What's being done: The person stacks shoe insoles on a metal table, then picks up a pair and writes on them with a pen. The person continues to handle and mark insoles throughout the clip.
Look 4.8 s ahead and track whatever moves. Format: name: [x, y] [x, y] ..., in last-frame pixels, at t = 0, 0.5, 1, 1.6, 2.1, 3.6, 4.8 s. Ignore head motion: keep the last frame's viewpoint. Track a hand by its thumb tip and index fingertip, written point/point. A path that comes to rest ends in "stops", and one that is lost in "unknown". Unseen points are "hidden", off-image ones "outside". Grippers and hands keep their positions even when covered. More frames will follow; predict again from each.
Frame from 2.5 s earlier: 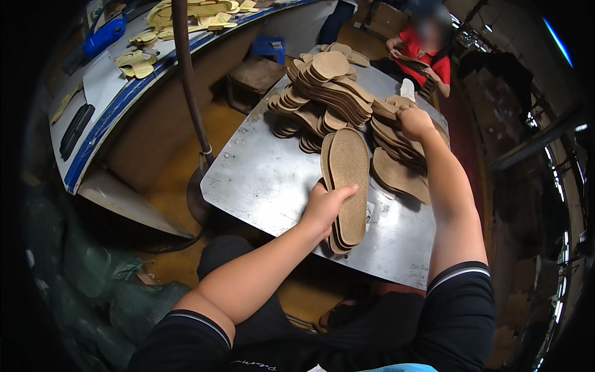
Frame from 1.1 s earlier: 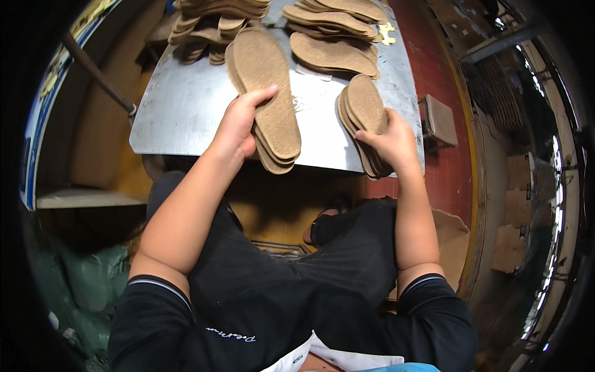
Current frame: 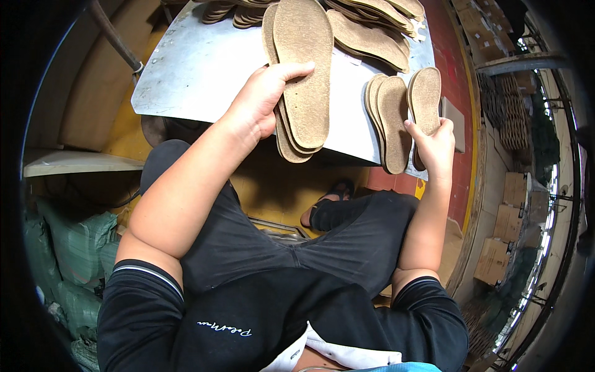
stack of brown insoles: [300, 76] [301, 78] [301, 78] [303, 80] [313, 97] [321, 108] [238, 68]
small stack of brown insoles: [409, 119] [390, 117] [386, 113] [399, 108] [381, 90] hidden hidden
left hand: [312, 65]/[316, 66] [316, 70]/[315, 66] [312, 66]/[316, 66] [318, 73]/[321, 73] [324, 88]/[324, 85] [327, 90]/[331, 95] [235, 52]/[249, 49]
right hand: [409, 122]/[436, 120] [384, 132]/[412, 120] [379, 135]/[406, 116] [397, 120]/[405, 105] [374, 118]/[380, 90] [350, 102]/[349, 90] [305, 101]/[308, 99]

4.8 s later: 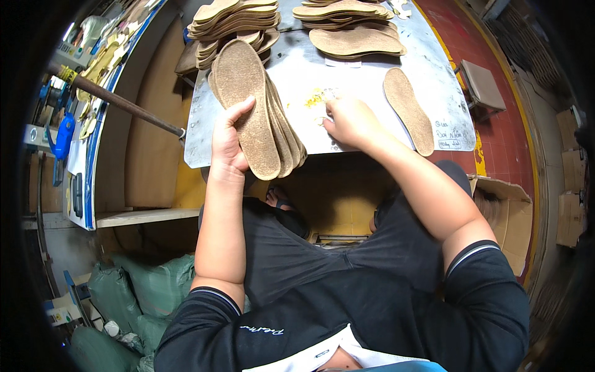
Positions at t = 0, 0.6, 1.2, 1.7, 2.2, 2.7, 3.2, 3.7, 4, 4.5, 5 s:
stack of brown insoles: [256, 112] [276, 110] [298, 117] [303, 120] [335, 132] [319, 115] [355, 142] [341, 140] [317, 107] [307, 119] [416, 167]
yellow rubber band: hidden [327, 122] [362, 87] [370, 86] [330, 110] [313, 150] [360, 116] [340, 130] [333, 133] [310, 130] [409, 180]
left hand: [246, 100]/[258, 94] [273, 98]/[283, 94] [298, 107]/[305, 107] [305, 110]/[313, 110] [335, 116]/[334, 111] [318, 106]/[298, 103] [351, 152]/[343, 113] [324, 156]/[333, 112] [307, 107]/[294, 76] [288, 96]/[314, 95] [350, 148]/[366, 120]
right hand: [327, 117]/[330, 114] [329, 122]/[337, 119] [357, 84]/[361, 90] [364, 81]/[365, 88] [338, 103]/[344, 99] [315, 212]/[304, 202] [378, 82]/[374, 84] [356, 102]/[353, 107] [340, 118]/[332, 123] [371, 93]/[372, 96] [419, 176]/[396, 162]

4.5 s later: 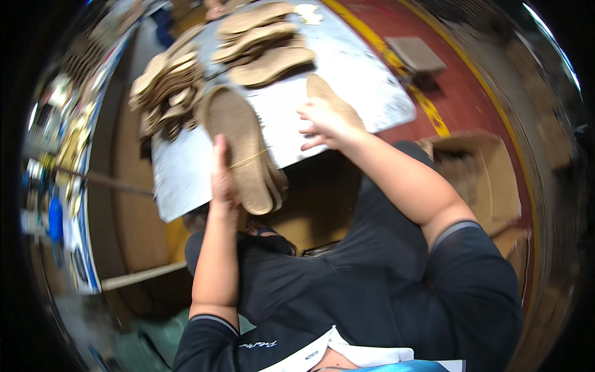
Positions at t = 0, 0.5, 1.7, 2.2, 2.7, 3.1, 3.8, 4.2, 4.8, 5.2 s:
stack of brown insoles: [242, 151] [344, 156] [447, 210] hidden hidden hidden hidden hidden hidden hidden
single brown insole: [337, 104] [337, 104] [337, 104] [337, 104] [275, 120] [226, 134] [238, 128] [218, 127] hidden hidden
stack of brown insoles: hidden hidden hidden hidden hidden hidden [242, 31] [218, 87] [227, 131] [227, 128]
yellow rubber band: [247, 159] [341, 169] hidden hidden hidden hidden hidden hidden hidden hidden
left hand: [218, 137]/[243, 128] [268, 164]/[290, 132] [271, 154]/[263, 136] [267, 154]/[257, 136] [242, 132]/[247, 126] [209, 118]/[235, 114] [229, 108]/[252, 108] [208, 108]/[238, 106] [211, 110]/[228, 113] [211, 108]/[231, 113]
right hand: [293, 106]/[300, 107] [342, 162]/[327, 158] [434, 214]/[460, 189] [377, 97]/[390, 75] [276, 131]/[280, 92] [251, 52]/[252, 21] [260, 33]/[250, 31] [229, 95]/[228, 81] [248, 45]/[250, 28] [250, 23]/[254, 21]

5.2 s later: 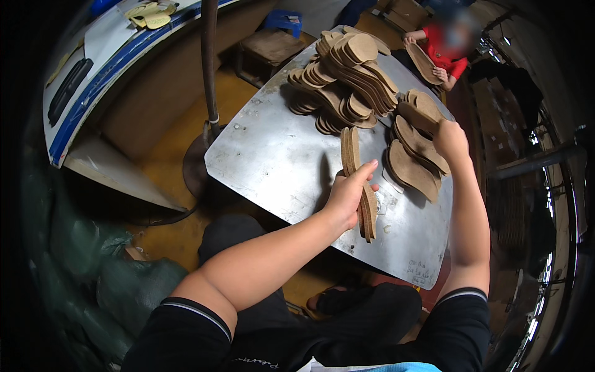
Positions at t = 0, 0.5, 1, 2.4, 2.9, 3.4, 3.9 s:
stack of brown insoles: [358, 183] [369, 198] [362, 188] [352, 183] [373, 194] [373, 228] [358, 204]
left hand: [375, 160]/[369, 174] [387, 185]/[384, 189] [382, 175]/[376, 179] [371, 165]/[364, 175] [360, 171]/[378, 178] [361, 198]/[374, 203] [357, 203]/[357, 201]
right hand: [441, 132]/[441, 131] [388, 213]/[387, 197] [410, 194]/[428, 173] [381, 52]/[397, 35] [364, 261]/[386, 228] [394, 227]/[389, 205] [377, 214]/[378, 196]

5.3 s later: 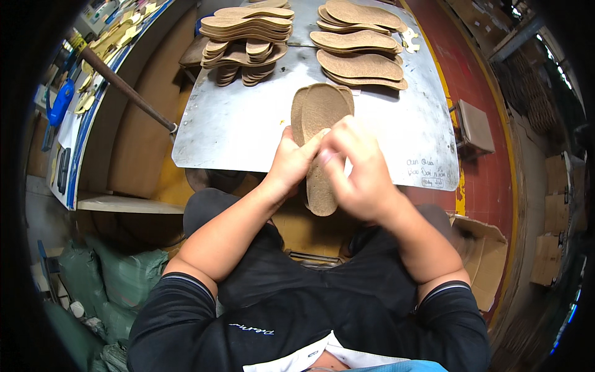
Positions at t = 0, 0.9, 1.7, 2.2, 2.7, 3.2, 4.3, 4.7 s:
stack of brown insoles: [322, 147] [330, 151] [331, 152] [333, 156] [336, 157] [335, 155] [342, 146] [352, 168]
yellow rubber band: [325, 138] [331, 136] [332, 127] [332, 132] [333, 130] [327, 137] [345, 161] [352, 148]
left hand: [326, 130]/[318, 123] [331, 131]/[335, 125] [327, 127]/[326, 131] [336, 136]/[331, 133] [334, 133]/[328, 133] [333, 137]/[323, 133] [338, 142]/[320, 119] [340, 180]/[337, 144]
right hand: [320, 158]/[326, 155] [338, 133]/[338, 132] [337, 129]/[339, 120] [337, 133]/[334, 127] [340, 131]/[334, 126] [327, 137]/[327, 134] [367, 178]/[361, 169] [378, 115]/[376, 123]

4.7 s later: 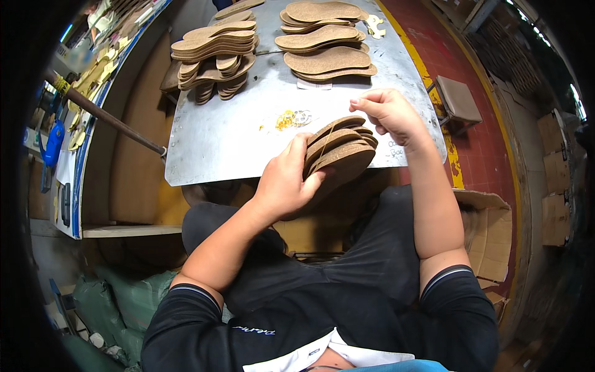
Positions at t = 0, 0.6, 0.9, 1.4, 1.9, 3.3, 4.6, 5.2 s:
stack of brown insoles: [335, 160] [256, 136] [258, 137] [288, 144] [464, 191] [447, 251] hidden hidden
yellow rubber band: [327, 139] [271, 143] [263, 142] [301, 148] [475, 178] hidden hidden hidden
fanned stack of brown insoles: [329, 65] [329, 65] [329, 65] [329, 65] [329, 65] [329, 65] [320, 61] [372, 93]
left hand: [321, 172]/[312, 138] [230, 111]/[256, 103] [229, 112]/[267, 108] [266, 130]/[275, 121] [321, 171]/[329, 160] [302, 136]/[300, 128] [297, 127]/[291, 121] [311, 137]/[305, 129]
right hand: [347, 103]/[348, 111] [299, 159]/[302, 165] [322, 143]/[317, 140] [292, 171]/[296, 137] [480, 203]/[461, 185] [476, 153]/[485, 136] [355, 71]/[345, 57] [403, 113]/[402, 98]

